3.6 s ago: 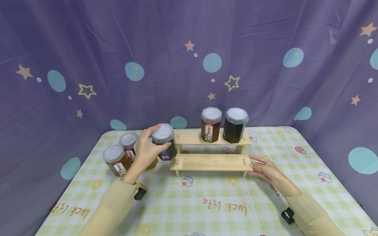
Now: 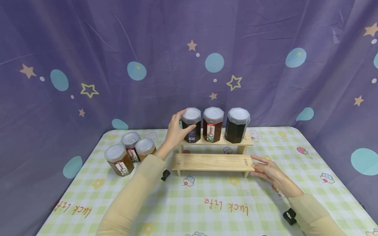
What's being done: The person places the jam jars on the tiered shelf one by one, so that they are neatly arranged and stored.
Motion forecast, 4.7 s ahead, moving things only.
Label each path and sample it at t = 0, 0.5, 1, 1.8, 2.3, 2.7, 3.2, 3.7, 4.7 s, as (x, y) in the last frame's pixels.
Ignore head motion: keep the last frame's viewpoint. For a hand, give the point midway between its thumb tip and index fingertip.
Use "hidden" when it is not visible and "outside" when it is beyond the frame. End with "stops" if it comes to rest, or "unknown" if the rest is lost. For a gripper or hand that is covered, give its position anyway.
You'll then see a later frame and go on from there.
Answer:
left hand: (187, 117) (180, 124) (175, 133) (151, 142) (135, 146) (126, 149) (118, 151) (115, 151) (114, 152)

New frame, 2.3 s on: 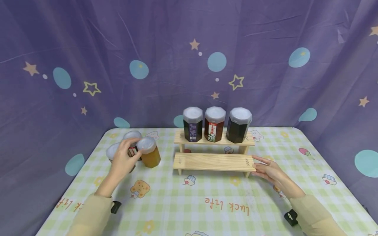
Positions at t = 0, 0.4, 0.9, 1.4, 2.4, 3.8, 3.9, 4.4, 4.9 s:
left hand: (137, 145) (128, 147) (119, 149) (117, 149) (116, 150) (115, 151) (115, 151) (114, 151) (115, 154)

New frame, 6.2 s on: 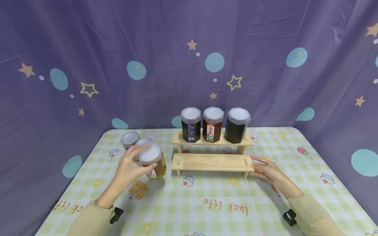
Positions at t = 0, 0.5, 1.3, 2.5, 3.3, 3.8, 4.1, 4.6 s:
amber jam jar with red and white label: (153, 162) (174, 157) (206, 154) (233, 153) (239, 153) stops
left hand: (148, 155) (172, 152) (205, 148) (233, 146) (240, 148) stops

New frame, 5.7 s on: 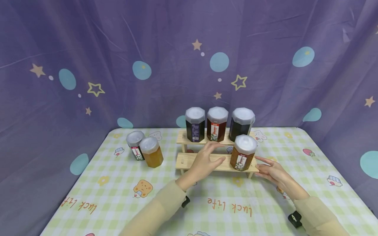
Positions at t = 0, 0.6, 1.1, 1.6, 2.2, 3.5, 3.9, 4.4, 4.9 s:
yellow jam jar: (152, 152) (152, 152) (152, 152) (152, 152) (152, 152) (152, 152) (152, 152) (155, 149) (165, 149)
left hand: (220, 152) (186, 150) (165, 149) (150, 149) (143, 149) (147, 147) (146, 146) (149, 144) (160, 145)

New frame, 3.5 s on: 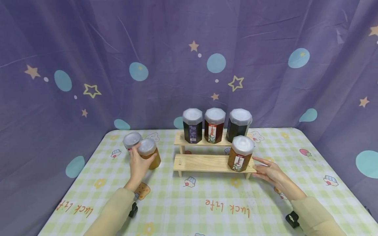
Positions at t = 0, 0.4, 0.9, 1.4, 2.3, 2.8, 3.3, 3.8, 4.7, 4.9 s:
yellow jam jar: (149, 154) (149, 154) (152, 150) (163, 151) (196, 152) (207, 154) (213, 154) (216, 155) stops
left hand: (144, 149) (144, 148) (146, 145) (157, 146) (191, 148) (204, 149) (210, 149) (213, 149) stops

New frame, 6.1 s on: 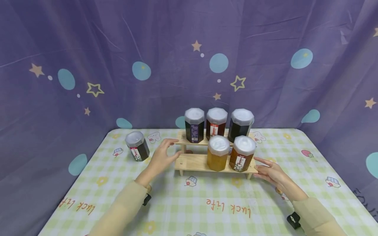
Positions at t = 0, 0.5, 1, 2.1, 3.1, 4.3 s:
left hand: (175, 146) (152, 142) (140, 139) (133, 139) stops

